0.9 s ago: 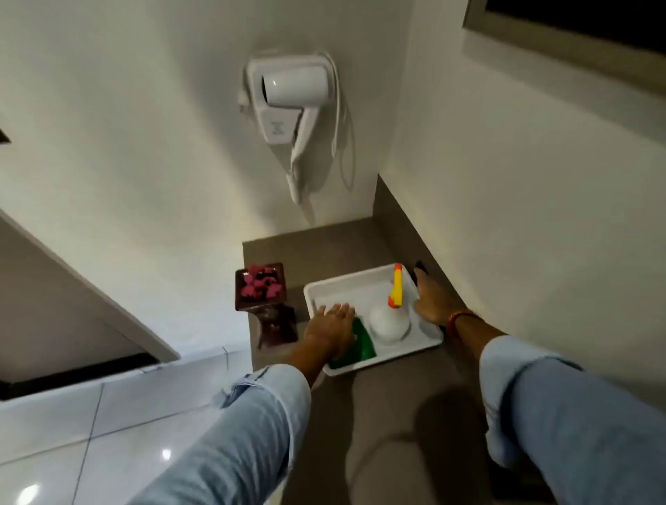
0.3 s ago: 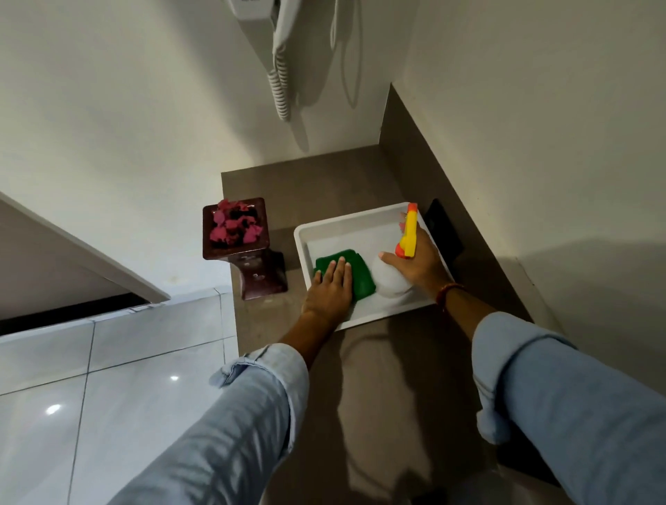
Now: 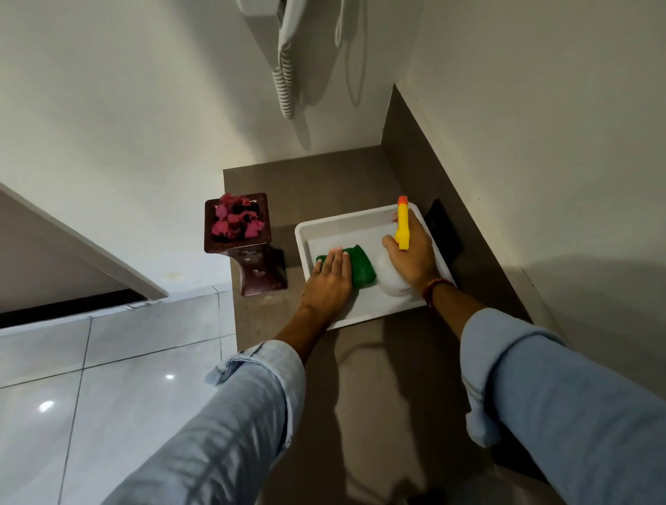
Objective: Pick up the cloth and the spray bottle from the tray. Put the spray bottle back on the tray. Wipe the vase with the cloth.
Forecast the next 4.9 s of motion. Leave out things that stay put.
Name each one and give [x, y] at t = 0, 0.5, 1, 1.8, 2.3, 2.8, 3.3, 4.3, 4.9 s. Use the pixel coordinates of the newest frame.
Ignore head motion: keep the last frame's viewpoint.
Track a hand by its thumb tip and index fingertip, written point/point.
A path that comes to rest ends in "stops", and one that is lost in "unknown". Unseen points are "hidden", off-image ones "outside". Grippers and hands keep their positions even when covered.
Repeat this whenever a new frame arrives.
green cloth: [354, 268] [294, 296] [193, 330] [231, 298] [216, 289] [234, 269] [242, 267] [291, 257] [243, 294]
white spray bottle with yellow trigger head: [395, 263] [342, 321] [303, 386] [396, 271] stops
left hand: [344, 277]/[343, 251] [275, 325]/[272, 284] [193, 355]/[179, 326] [237, 310]/[228, 305] [226, 300]/[211, 288] [256, 274]/[223, 270] [259, 248]/[245, 252] [308, 278]/[277, 249] [270, 289]/[234, 280]
right hand: [386, 235]/[399, 209] [323, 273]/[327, 251] [274, 331]/[279, 343] [386, 239]/[403, 214] [269, 293]/[283, 260] [260, 248]/[256, 187] [260, 249]/[254, 199] [260, 247]/[245, 195] [259, 246]/[249, 194]

